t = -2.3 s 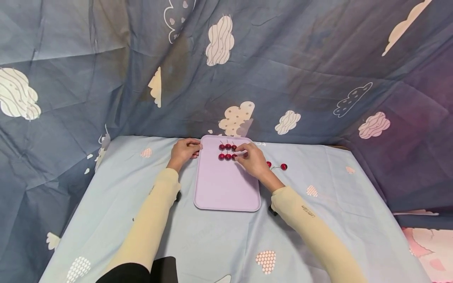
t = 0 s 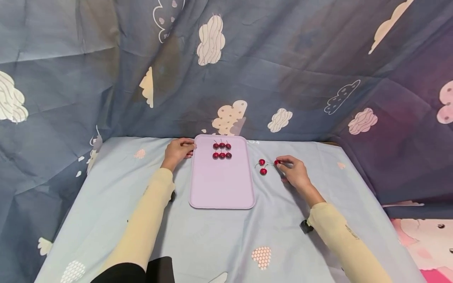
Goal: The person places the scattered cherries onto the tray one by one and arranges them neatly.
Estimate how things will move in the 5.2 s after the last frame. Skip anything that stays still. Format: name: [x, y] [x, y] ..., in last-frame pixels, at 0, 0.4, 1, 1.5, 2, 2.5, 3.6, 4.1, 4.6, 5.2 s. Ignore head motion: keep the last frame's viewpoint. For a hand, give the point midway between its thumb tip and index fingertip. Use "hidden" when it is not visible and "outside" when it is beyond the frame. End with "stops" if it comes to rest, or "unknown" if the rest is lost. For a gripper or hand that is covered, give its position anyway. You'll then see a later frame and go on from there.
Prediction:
dark red cherry: [277, 163] [262, 161] [237, 163] [224, 164] [220, 166] [215, 168] stops
right hand: [284, 162] [269, 160] [244, 164] [231, 165] [228, 168] [224, 168] [263, 158] [274, 166] [269, 170] [263, 167]

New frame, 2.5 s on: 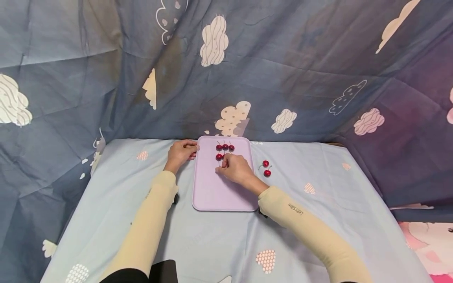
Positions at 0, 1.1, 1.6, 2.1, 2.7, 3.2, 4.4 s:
red cherry: [267, 173] [267, 173] [267, 173] [265, 172] [260, 169] [236, 168] [228, 170]
right hand: [228, 169] [267, 159] [278, 168] [273, 171] [267, 169] [244, 167] [241, 163]

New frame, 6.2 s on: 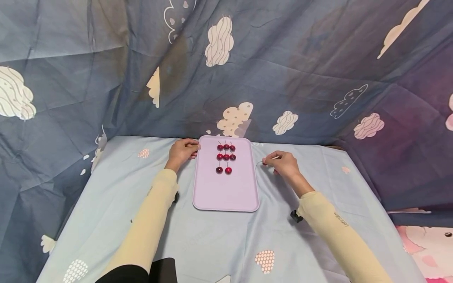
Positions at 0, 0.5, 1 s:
red cherry: [265, 163] [254, 166] [241, 167]
right hand: [272, 160] [261, 163] [248, 164]

